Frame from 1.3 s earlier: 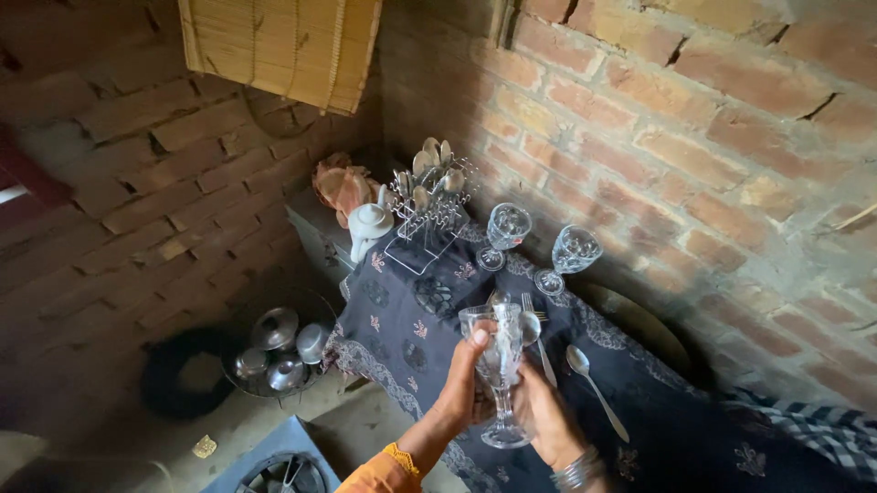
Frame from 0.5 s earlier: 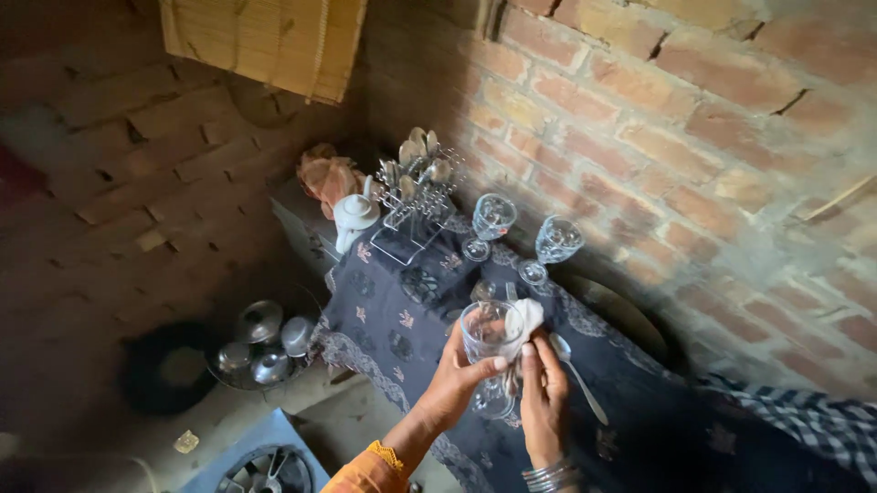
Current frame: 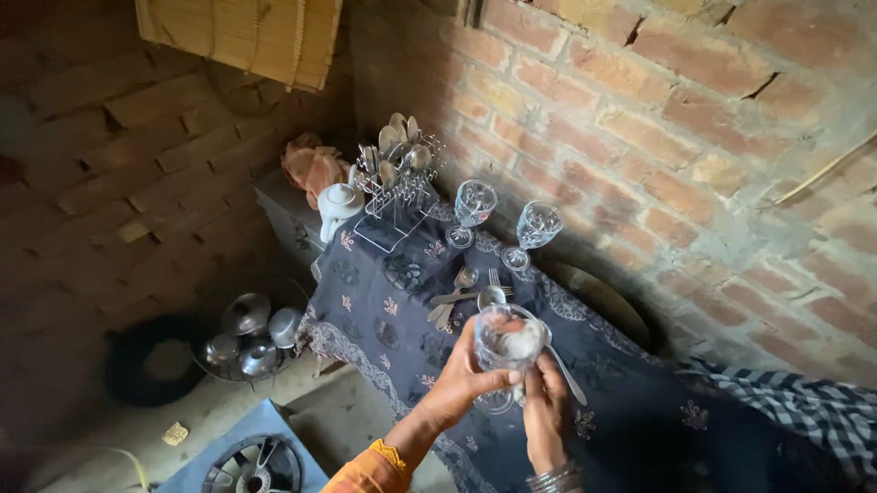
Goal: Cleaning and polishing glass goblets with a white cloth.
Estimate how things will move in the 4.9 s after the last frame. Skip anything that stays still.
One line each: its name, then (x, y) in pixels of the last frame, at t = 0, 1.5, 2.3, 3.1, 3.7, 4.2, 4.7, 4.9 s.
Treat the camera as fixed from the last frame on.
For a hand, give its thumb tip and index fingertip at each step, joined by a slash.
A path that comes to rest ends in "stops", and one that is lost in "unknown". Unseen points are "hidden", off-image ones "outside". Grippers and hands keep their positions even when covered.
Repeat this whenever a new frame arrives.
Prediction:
clear glass goblet: (503, 349) (490, 337) (482, 332) (501, 332) (497, 340) (490, 329) (501, 337) (495, 336)
white cloth: (521, 345) (529, 344) (525, 343) (539, 339) (533, 348) (506, 315) (499, 357) (499, 381)
left hand: (517, 375)/(501, 314) (504, 375)/(501, 308) (506, 346)/(482, 290) (513, 335)/(509, 297) (505, 321)/(505, 305) (476, 291)/(499, 306) (470, 294)/(510, 301) (464, 292)/(512, 304)
right hand: (530, 365)/(525, 347) (530, 338)/(543, 341) (510, 330)/(521, 326) (519, 334)/(536, 327) (546, 327)/(530, 315) (495, 363)/(508, 311) (496, 380)/(490, 383) (510, 378)/(489, 376)

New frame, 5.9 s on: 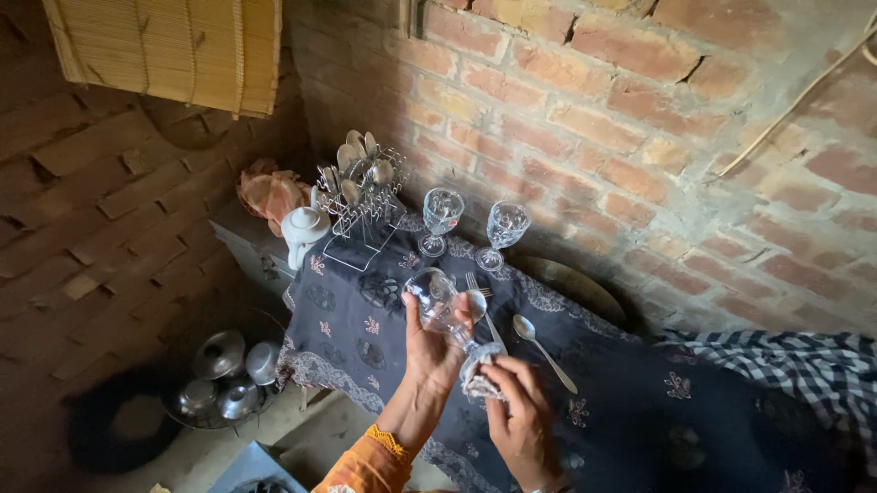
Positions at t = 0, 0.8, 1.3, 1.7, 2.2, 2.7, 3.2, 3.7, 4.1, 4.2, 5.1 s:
clear glass goblet: (445, 315) (480, 356) (484, 370) (481, 366) (486, 371) (485, 370) (469, 357) (477, 372) (478, 370) (478, 365) (457, 336)
white cloth: (481, 373) (502, 372) (505, 380) (493, 374) (504, 386) (503, 383) (508, 361) (493, 364) (505, 375) (511, 384) (495, 351)
left hand: (402, 296)/(455, 293) (500, 396)/(501, 323) (509, 411)/(512, 344) (500, 404)/(496, 335) (490, 409)/(508, 354) (491, 409)/(513, 352) (481, 395)/(483, 332) (490, 414)/(493, 349) (489, 409)/(491, 343) (491, 399)/(491, 338) (477, 364)/(463, 309)
right hand: (493, 388)/(488, 365) (514, 374)/(496, 360) (518, 379)/(515, 358) (517, 415)/(508, 393) (500, 414)/(504, 382) (503, 412)/(495, 371) (539, 376)/(522, 359) (508, 365)/(487, 341) (511, 361)/(517, 360) (512, 372)/(514, 375) (509, 378)/(504, 353)

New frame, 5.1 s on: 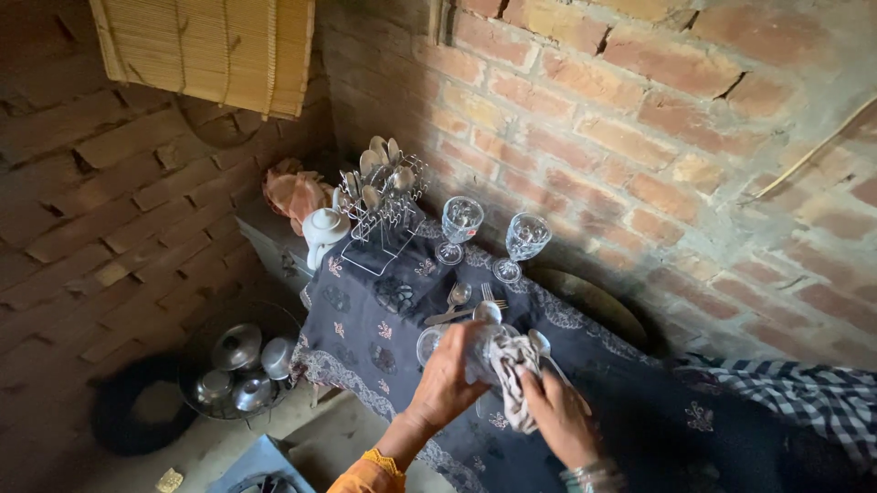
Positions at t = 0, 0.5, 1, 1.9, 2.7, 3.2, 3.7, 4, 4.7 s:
clear glass goblet: (477, 352) (494, 366) (487, 357) (462, 342) (461, 329) (470, 335) (510, 356) (539, 377) outside
white cloth: (515, 370) (527, 376) (510, 365) (494, 386) (493, 365) (478, 365) (460, 332) stops
left hand: (496, 382)/(485, 325) (492, 361)/(494, 326) (481, 349)/(480, 318) (455, 331)/(451, 308) (477, 349)/(452, 305) (481, 356)/(462, 304) (509, 387)/(508, 331) (536, 410)/(549, 354) outside
right hand: (528, 397)/(524, 371) (540, 367)/(538, 342) (511, 376)/(515, 345) (502, 380)/(485, 375) (496, 359)/(503, 349) (497, 371)/(502, 346) (502, 391)/(518, 348) (521, 410)/(553, 375) outside

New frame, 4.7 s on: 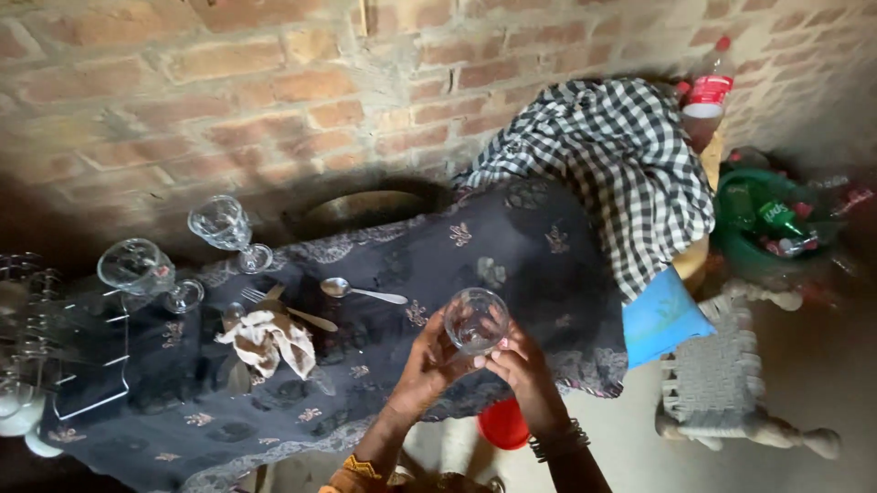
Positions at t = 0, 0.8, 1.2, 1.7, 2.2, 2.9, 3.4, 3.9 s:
clear glass goblet: (476, 323) (581, 357) (606, 342) (632, 335) (689, 351) outside outside outside
left hand: (480, 361)/(471, 308) (585, 401)/(573, 324) (626, 391)/(594, 309) (636, 367)/(624, 300) (708, 407)/(689, 318) outside outside outside
right hand: (504, 345)/(494, 310) (612, 384)/(595, 341) (633, 372)/(626, 339) (663, 364)/(652, 334) (711, 386)/(704, 350) outside outside outside

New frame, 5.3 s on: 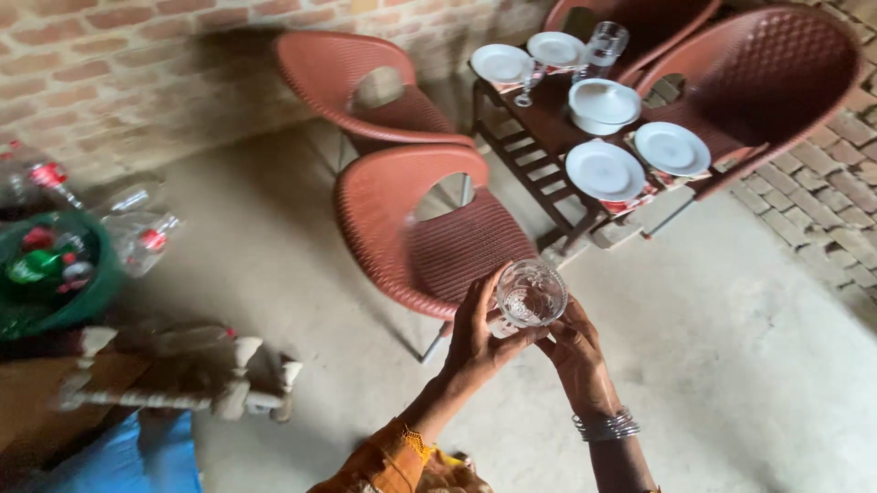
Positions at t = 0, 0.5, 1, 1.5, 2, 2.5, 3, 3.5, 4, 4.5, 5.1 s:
clear glass goblet: (528, 296) (611, 245) (644, 169) (651, 142) (697, 115) (711, 101) (677, 81) (607, 40) (572, 53) (560, 71) (561, 70)
left hand: (544, 333)/(509, 264) (627, 276)/(599, 213) (659, 190)/(628, 142) (665, 160)/(636, 120) (711, 134)/(680, 98) (723, 117)/(690, 89) (693, 95)/(660, 68) (606, 42)/(597, 28) (563, 46)/(561, 48) (552, 66)/(547, 69) (555, 63)/(547, 69)
right hand: (560, 327)/(550, 286) (635, 271)/(622, 249) (671, 185)/(650, 179) (685, 156)/(659, 154) (737, 124)/(697, 127) (735, 113)/(711, 110) (703, 87)/(680, 90) (634, 50)/(616, 53) (590, 53)/(582, 60) (572, 73)/(562, 76) (573, 71)/(564, 75)

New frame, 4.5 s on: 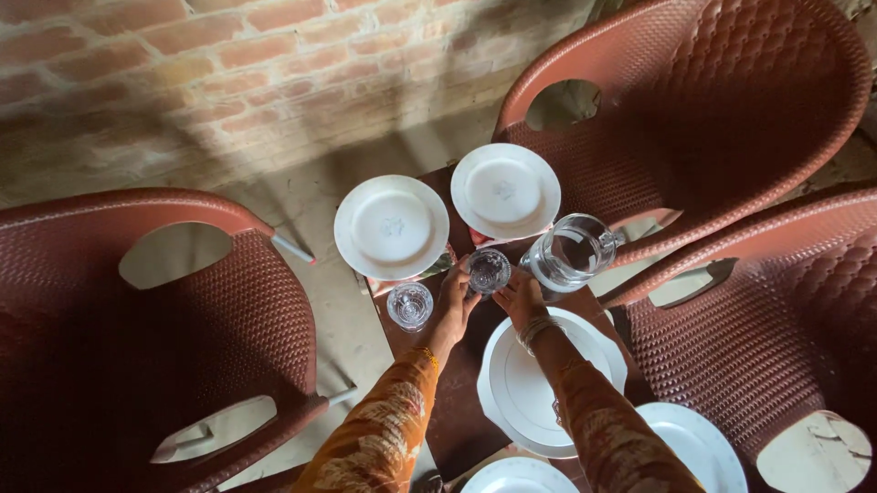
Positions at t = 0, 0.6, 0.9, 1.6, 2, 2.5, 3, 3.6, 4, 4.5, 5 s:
white lidded serving bowl: (551, 381) (551, 381) (551, 381) (549, 377) (553, 378) (538, 379) (525, 384) stops
left hand: (466, 276)/(468, 256) (470, 273)/(469, 256) (472, 278)/(464, 258) (471, 348)/(486, 351) (480, 352)/(501, 360) (468, 354)/(483, 364) (455, 358)/(472, 368) (448, 362)/(466, 371) (447, 362)/(467, 367) (462, 333)/(463, 317) (478, 283)/(465, 271)
right hand: (515, 269)/(500, 264) (517, 266)/(502, 263) (514, 267)/(500, 263) (598, 326)/(598, 314) (595, 332)/(596, 317) (578, 330)/(580, 317) (565, 335)/(567, 320) (561, 337)/(563, 321) (560, 336)/(563, 322) (529, 297)/(529, 290) (514, 265)/(513, 256)

